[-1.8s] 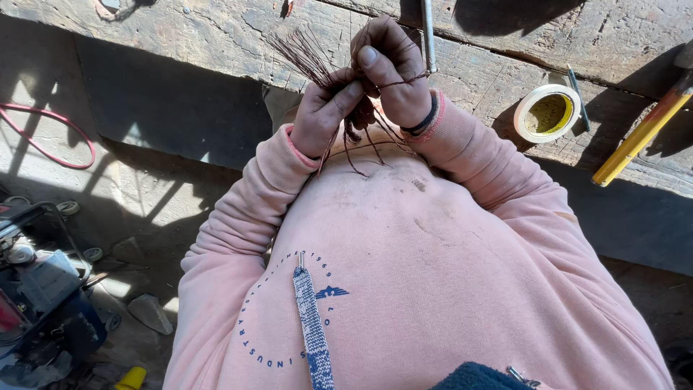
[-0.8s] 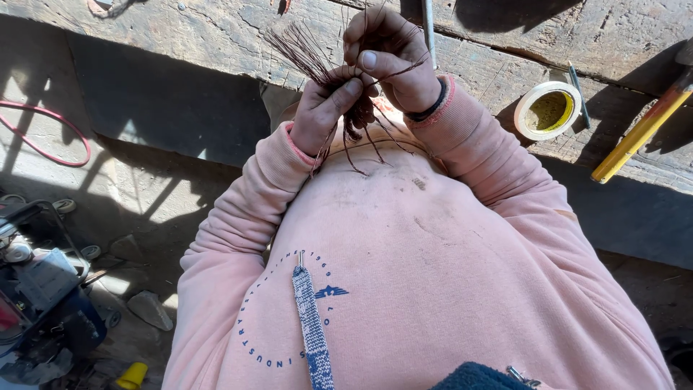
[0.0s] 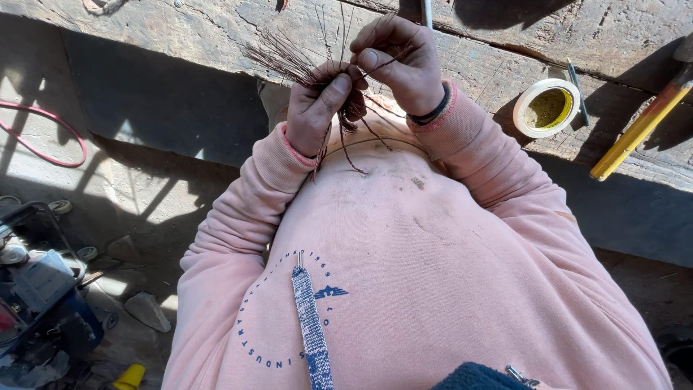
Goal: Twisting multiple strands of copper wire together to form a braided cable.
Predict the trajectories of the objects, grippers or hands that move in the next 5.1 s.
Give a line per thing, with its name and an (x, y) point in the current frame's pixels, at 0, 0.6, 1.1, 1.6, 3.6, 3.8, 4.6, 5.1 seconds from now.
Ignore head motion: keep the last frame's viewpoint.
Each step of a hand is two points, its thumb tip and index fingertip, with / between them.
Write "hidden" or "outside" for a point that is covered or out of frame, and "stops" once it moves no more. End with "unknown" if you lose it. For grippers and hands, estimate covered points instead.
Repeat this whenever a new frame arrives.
copper wire bundle: (341, 87) (339, 88) (338, 86) (347, 89) (337, 90) (327, 83) (346, 116) (341, 116)
left hand: (341, 80)/(357, 76) (336, 84)/(355, 81) (332, 80)/(345, 68) (360, 86)/(377, 79) (343, 75)/(360, 92) (339, 66)/(352, 87) (373, 116)/(364, 111) (369, 108)/(366, 101)
right hand: (365, 58)/(358, 44) (365, 59)/(360, 52) (371, 51)/(364, 39) (401, 50)/(395, 27) (440, 2)/(422, 15) (385, 48)/(383, 39) (402, 116)/(396, 115) (397, 112)/(394, 107)

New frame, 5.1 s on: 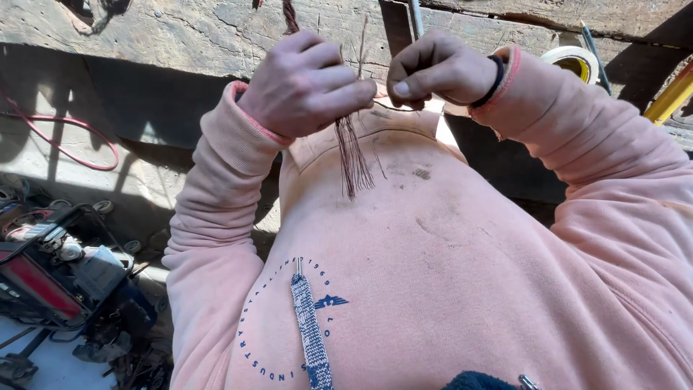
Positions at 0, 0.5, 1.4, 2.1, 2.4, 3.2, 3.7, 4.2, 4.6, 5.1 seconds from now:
copper wire bundle: (336, 108) (331, 109) (329, 110) (326, 109) (327, 112) (321, 114) (316, 112) (321, 95) (299, 102) (295, 74)
left hand: (364, 97)/(360, 90) (361, 104)/(358, 97) (357, 99)/(356, 95) (357, 108)/(353, 100) (359, 108)/(356, 97) (353, 106)/(350, 99) (353, 105)/(346, 98) (345, 96)/(342, 87) (327, 91)/(326, 79) (323, 69)/(326, 59)
right hand: (396, 96)/(394, 89) (389, 93)/(392, 82) (405, 86)/(403, 94) (392, 99)/(395, 83) (408, 84)/(397, 88) (403, 88)/(396, 99) (398, 93)/(403, 102) (393, 82)/(398, 74) (382, 84)/(386, 61) (382, 52)/(381, 70)

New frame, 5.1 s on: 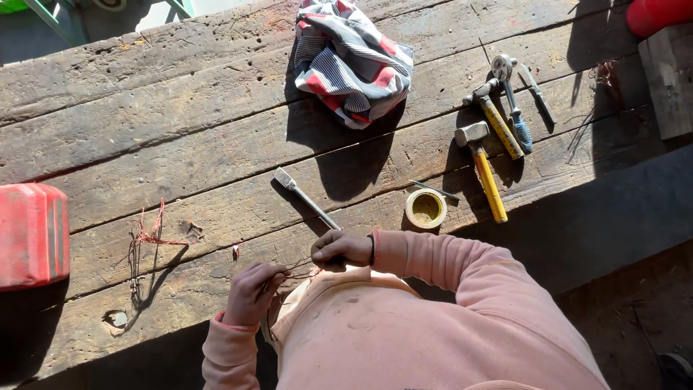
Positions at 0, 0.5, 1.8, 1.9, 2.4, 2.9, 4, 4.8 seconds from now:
copper wire bundle: (271, 284) (267, 277) (290, 261) (290, 261) (291, 265) (288, 266) stops
left hand: (285, 274)/(285, 269) (258, 264)/(269, 264) (303, 253)/(313, 253) (302, 253)/(311, 251) (300, 256)/(295, 250) stops
right hand: (316, 253)/(321, 262) (312, 273)/(316, 280) (294, 243)/(299, 238) (293, 243)/(298, 237) (299, 240)/(302, 235) (297, 237)/(295, 230) (303, 220)/(297, 226) (291, 244)/(290, 240)

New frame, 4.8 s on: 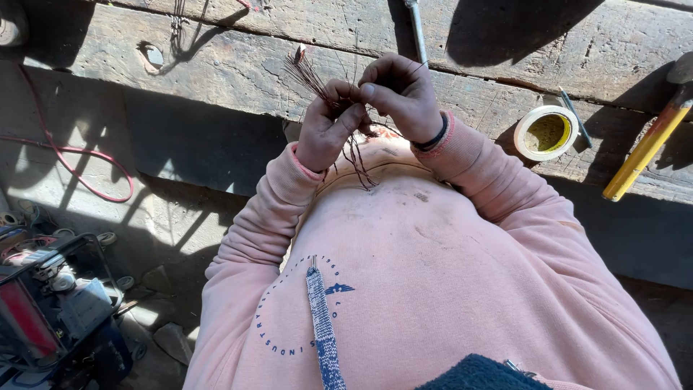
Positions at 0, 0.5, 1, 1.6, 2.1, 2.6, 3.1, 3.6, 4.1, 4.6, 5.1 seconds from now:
copper wire bundle: (342, 110) (346, 113) (345, 115) (357, 112) (349, 113) (349, 117) (345, 115) (340, 112) (376, 89) (372, 93) (381, 98)
left hand: (358, 109)/(359, 99) (359, 104)/(366, 99) (365, 109)/(376, 103) (373, 115)/(376, 125) (360, 104)/(377, 113) (364, 110)/(374, 123) (360, 106)/(377, 118) (365, 103)/(373, 108) (400, 85)/(395, 79) (394, 97)/(389, 89) (396, 106)/(396, 98)
right hand: (367, 90)/(366, 82) (382, 85)/(385, 68) (370, 81)/(370, 86) (362, 93)/(357, 81) (365, 89)/(362, 88) (363, 93)/(359, 90) (377, 92)/(376, 85) (442, 61)/(443, 55) (406, 85)/(406, 74) (401, 110)/(394, 84) (418, 95)/(413, 86)

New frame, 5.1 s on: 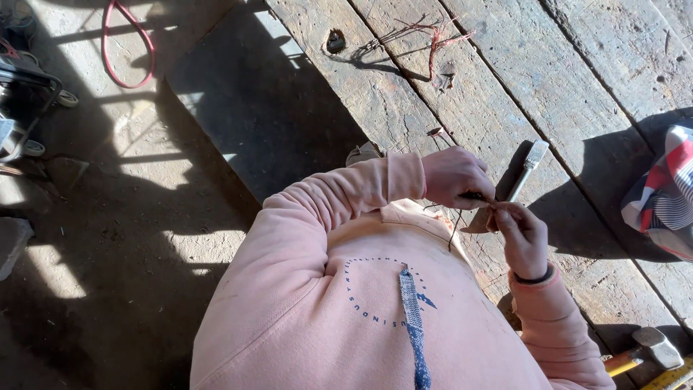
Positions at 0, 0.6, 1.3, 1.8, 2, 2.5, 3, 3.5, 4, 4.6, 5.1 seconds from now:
copper wire bundle: (470, 197) (448, 195) (449, 194) (444, 193) (441, 193) (436, 193) (426, 166) (460, 150) (474, 169) (462, 177) (469, 186)
left hand: (480, 210)/(483, 205) (467, 200)/(470, 195) (464, 198)/(467, 194) (462, 198)/(463, 193) (462, 198)/(463, 194) (454, 196)/(456, 192) (445, 177)/(445, 171) (477, 164)/(478, 158) (491, 184)/(493, 182) (474, 174)/(478, 177) (477, 200)/(475, 205)
right hand: (497, 214)/(493, 207) (481, 209)/(494, 201) (477, 215)/(488, 212) (471, 219)/(483, 217) (481, 217)/(476, 219) (474, 215)/(469, 212) (478, 203)/(468, 219) (522, 182)/(515, 183) (525, 199)/(521, 208) (483, 226)/(474, 234) (491, 195)/(489, 180)

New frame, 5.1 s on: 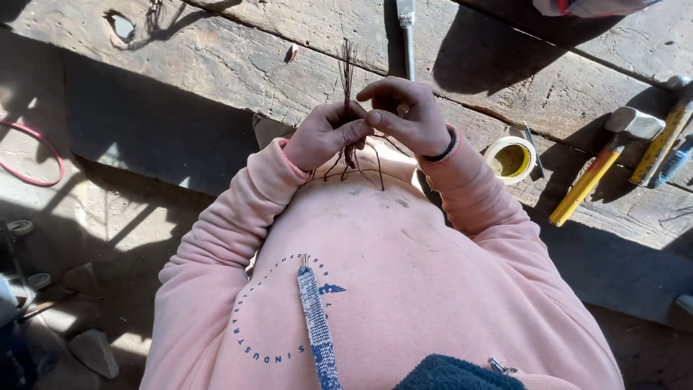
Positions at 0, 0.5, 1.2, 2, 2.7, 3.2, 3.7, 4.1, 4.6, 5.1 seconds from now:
copper wire bundle: (348, 119) (364, 125) (361, 121) (357, 119) (353, 120) stops
left hand: (365, 128)/(370, 130) (373, 132)/(377, 138) (365, 124)/(375, 127) (359, 125)/(361, 111) stops
right hand: (370, 119)/(363, 99) (364, 112)/(368, 109) (377, 108)/(370, 105) (382, 105)/(381, 104) (377, 113)/(376, 97) (377, 109)/(377, 100) (378, 110)/(376, 101) (378, 106)/(378, 101) (384, 103)/(385, 90) (388, 104)/(392, 91)

